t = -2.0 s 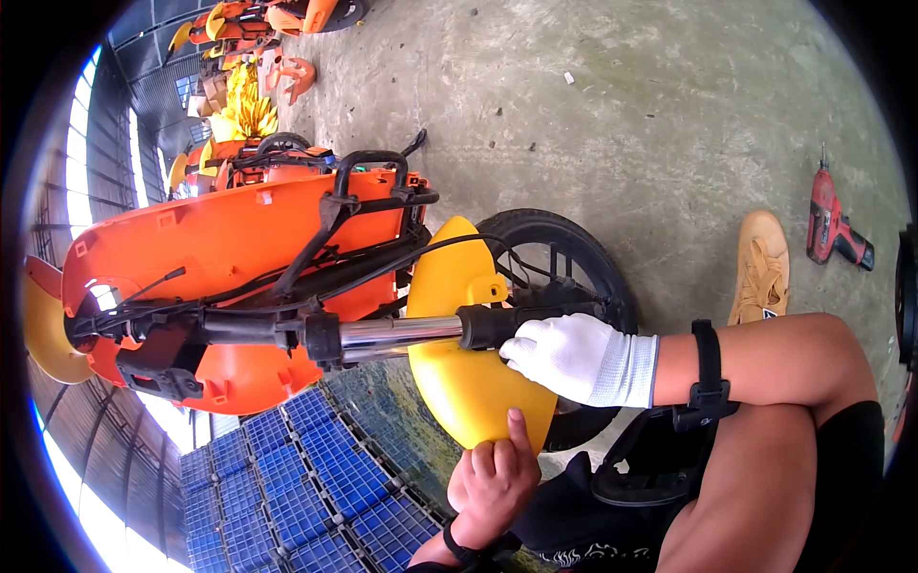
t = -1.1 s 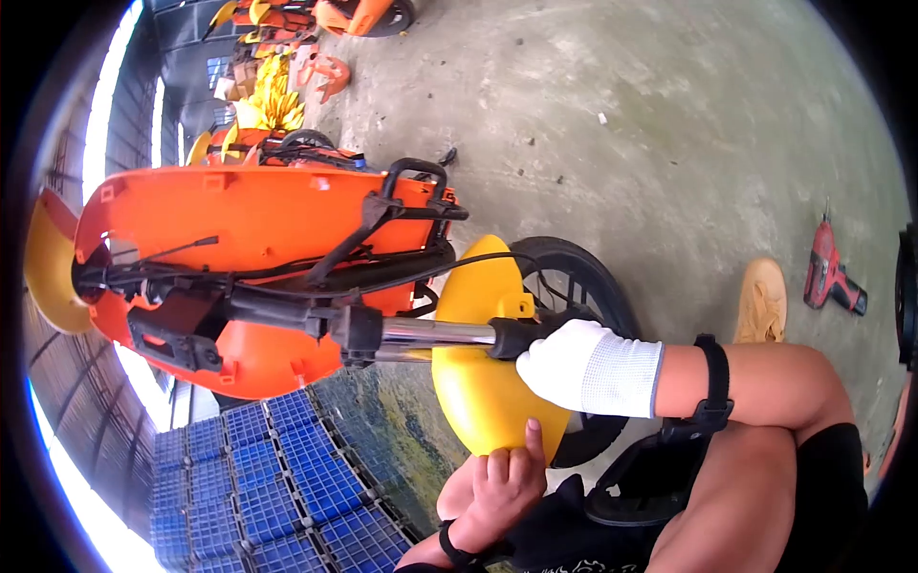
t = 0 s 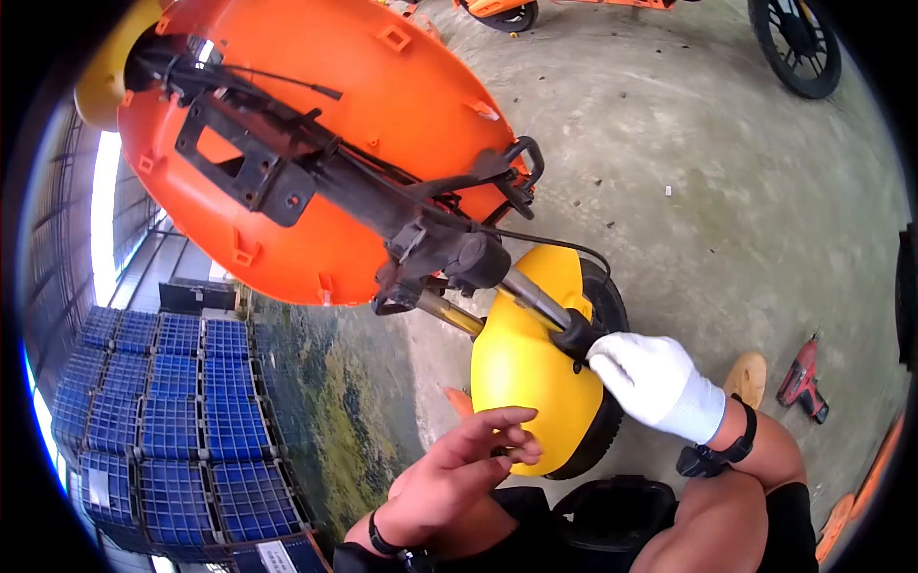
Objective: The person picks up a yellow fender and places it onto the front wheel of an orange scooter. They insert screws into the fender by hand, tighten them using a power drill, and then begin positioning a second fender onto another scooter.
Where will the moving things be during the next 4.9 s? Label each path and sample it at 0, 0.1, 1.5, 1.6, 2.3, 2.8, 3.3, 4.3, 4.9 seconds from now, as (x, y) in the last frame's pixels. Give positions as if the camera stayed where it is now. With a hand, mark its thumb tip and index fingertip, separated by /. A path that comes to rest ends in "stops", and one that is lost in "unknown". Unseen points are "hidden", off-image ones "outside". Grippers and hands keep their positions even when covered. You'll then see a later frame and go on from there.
left hand: (508, 462)/(529, 409) (534, 454)/(548, 387) (485, 371)/(482, 337) (499, 372)/(490, 336) (505, 374)/(490, 331) (507, 375)/(494, 332) (508, 381)/(481, 333) (521, 311)/(535, 286) (525, 308)/(538, 281)
right hand: (600, 365)/(602, 357) (571, 425)/(569, 399) (604, 316)/(600, 307) (603, 320)/(600, 308) (602, 320)/(602, 317) (595, 304)/(603, 319) (592, 296)/(600, 317) (597, 312)/(603, 317) (596, 303)/(601, 315)

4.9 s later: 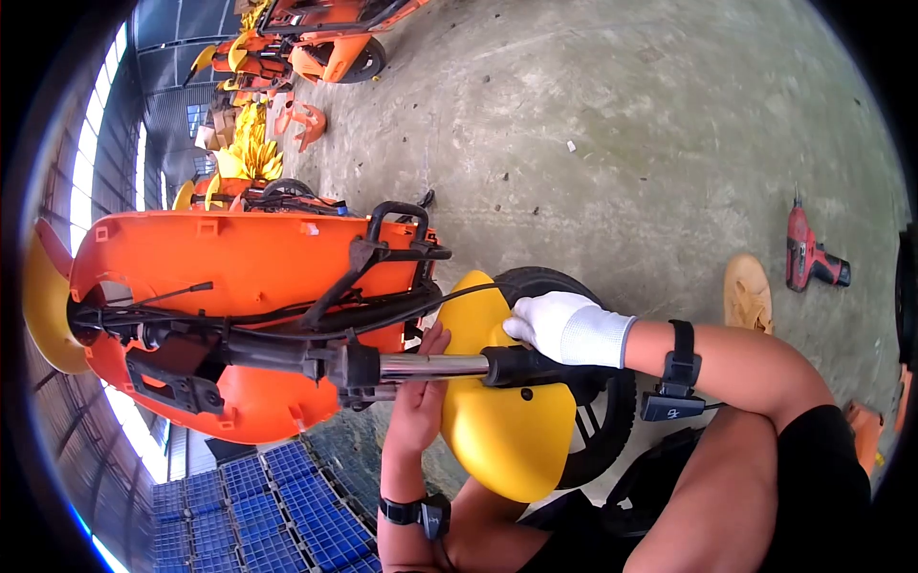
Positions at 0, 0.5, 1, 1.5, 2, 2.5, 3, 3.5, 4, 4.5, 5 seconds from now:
red cordless drill: (805, 252) (805, 252) (803, 247) (750, 246) (621, 296) (609, 299) (603, 299) (602, 295) stops
left hand: (443, 367)/(448, 334) (443, 372)/(448, 341) (437, 381)/(434, 352) (568, 479)/(560, 425) (567, 457)/(550, 409) (567, 456)/(549, 409) unknown
right hand: (515, 323)/(534, 327) (569, 309)/(581, 303) (811, 277)/(812, 220) (750, 299)/(737, 244) (637, 332)/(603, 314) (623, 336)/(590, 319) (611, 333)/(599, 328) (605, 330)/(597, 328) (610, 320)/(605, 324) (611, 321)/(598, 321) (620, 326)/(595, 318)

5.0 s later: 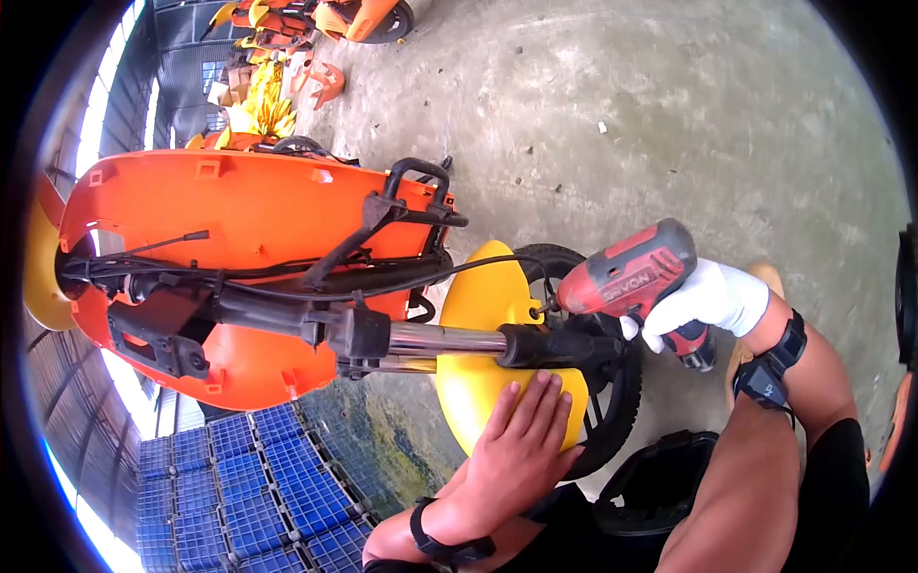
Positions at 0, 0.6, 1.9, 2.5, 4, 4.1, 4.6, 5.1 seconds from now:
red cordless drill: (641, 279) (638, 284) (661, 311) (649, 327) (635, 338) (634, 336) (645, 335) (649, 335)
left hand: (576, 448)/(565, 399) (573, 449)/(562, 400) (570, 448)/(564, 401) (506, 430)/(504, 404) (454, 387)/(440, 369) stops
right hand: (653, 318)/(627, 306) (658, 324)/(619, 294) (685, 360)/(638, 324) (671, 372)/(625, 338) (651, 376)/(615, 352) (650, 376)/(615, 351) (664, 380)/(632, 347) (666, 377)/(638, 347)

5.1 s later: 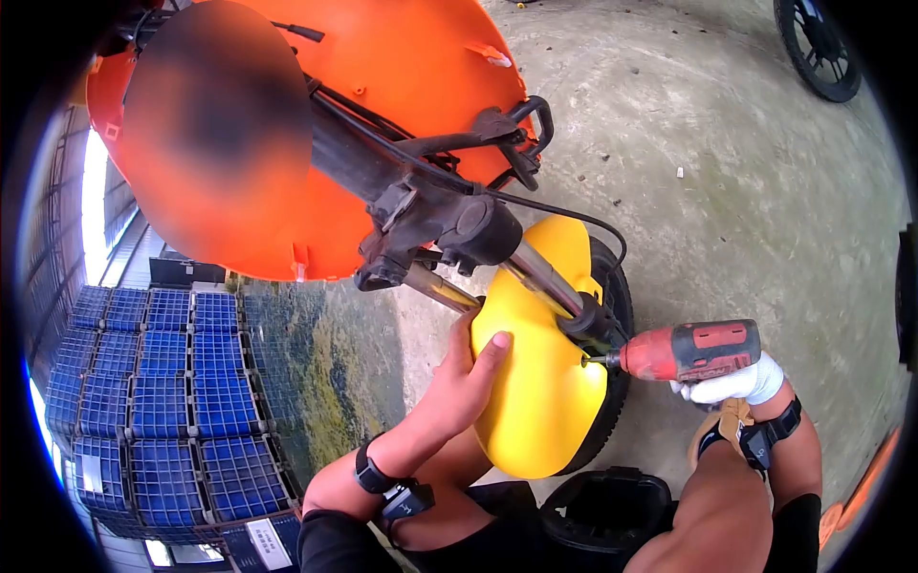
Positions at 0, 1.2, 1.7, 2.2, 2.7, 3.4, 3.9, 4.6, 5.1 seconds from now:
red cordless drill: (696, 355) hidden hidden (791, 511) (822, 494) hidden hidden hidden hidden
black plastic bin: (605, 516) (605, 516) (605, 516) (605, 516) (605, 516) (661, 554) hidden hidden hidden
left hand: (499, 333)/(479, 311) (507, 316)/(483, 294) (580, 382)/(523, 323) (563, 542)/(586, 515) (590, 560)/(618, 524) outside unknown

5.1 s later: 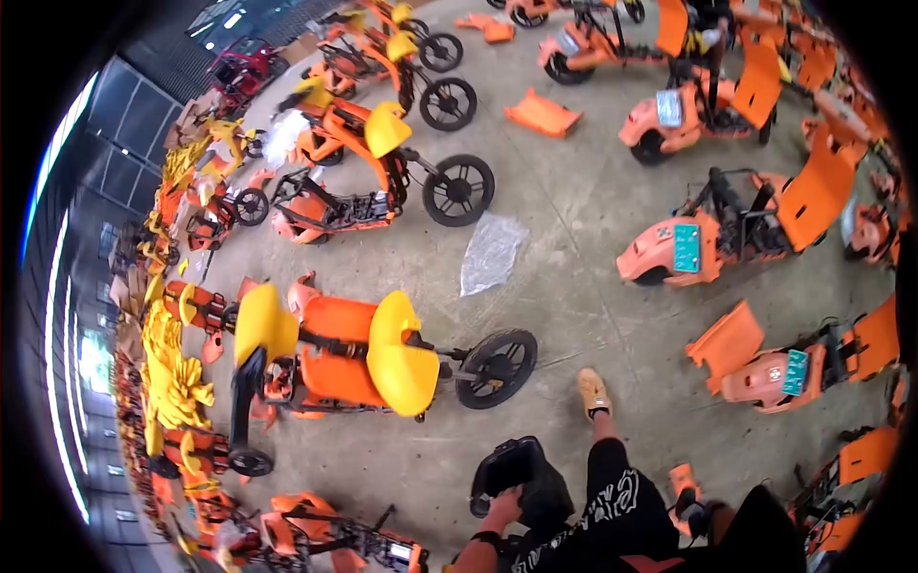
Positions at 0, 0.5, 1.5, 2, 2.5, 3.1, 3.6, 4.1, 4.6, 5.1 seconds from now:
red cordless drill: (690, 510) (643, 335) (638, 373) (645, 370) hidden hidden hidden hidden hidden hidden
black plastic bin: (522, 484) (558, 462) (562, 444) (551, 436) stops
yellow plastic fender: (399, 358) (399, 358) (399, 358) (399, 358) (399, 358) (399, 358) (381, 357) (488, 250) (506, 302) (496, 319)
left hand: (518, 502)/(522, 480) (542, 475)/(546, 457) (549, 456)/(551, 443) (519, 396)/(514, 381) (495, 403)/(491, 392) (487, 394)/(485, 390) (493, 396)/(490, 389) (487, 403)/(485, 395) (454, 382)/(453, 377) (449, 378)/(453, 373)
right hand: (678, 501)/(682, 501) (643, 343)/(649, 338) (646, 374)/(649, 367) (645, 366)/(651, 369) (602, 343)/(608, 339) (427, 399)/(418, 401) (414, 397)/(397, 389) (538, 295)/(518, 290) (536, 283)/(533, 285) (511, 294)/(509, 300)

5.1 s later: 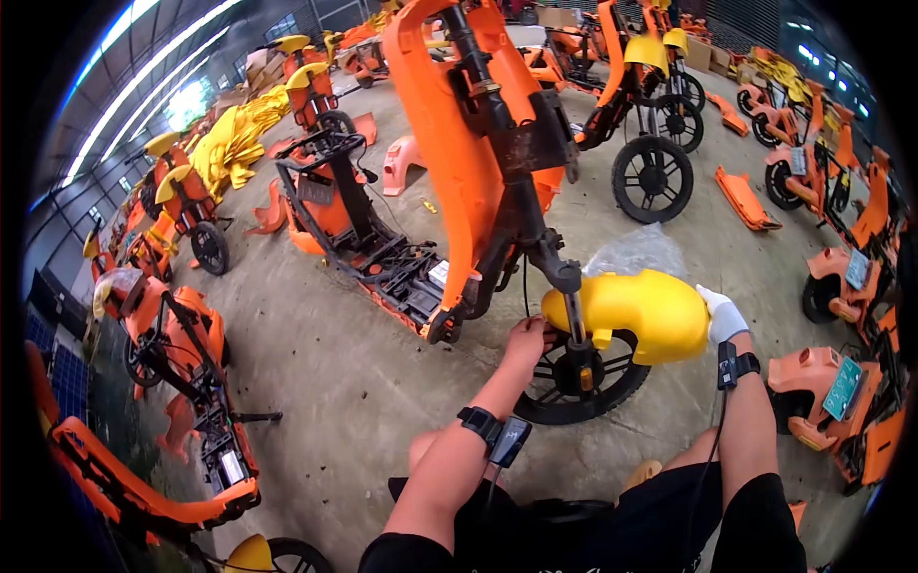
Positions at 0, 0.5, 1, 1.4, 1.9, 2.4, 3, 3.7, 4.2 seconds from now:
yellow plastic fender: (631, 311) (612, 278) (605, 276) (609, 273) (607, 272) (608, 271) (609, 267) (597, 278) (592, 278)
left hand: (540, 314)/(546, 316) (523, 295)/(535, 298) (518, 294)/(526, 294) (513, 295)/(522, 294) (553, 296)/(573, 300) (553, 299)/(565, 302) (560, 303)/(561, 298) (545, 292)/(557, 287) (553, 293)/(573, 302)
right hand: (698, 281)/(688, 287) (697, 252)/(681, 252) (673, 263)/(659, 260) (677, 267)/(664, 260) (675, 265)/(659, 259) (677, 266)/(661, 260) (674, 265)/(657, 257) (665, 275)/(648, 272) (663, 276)/(644, 273)

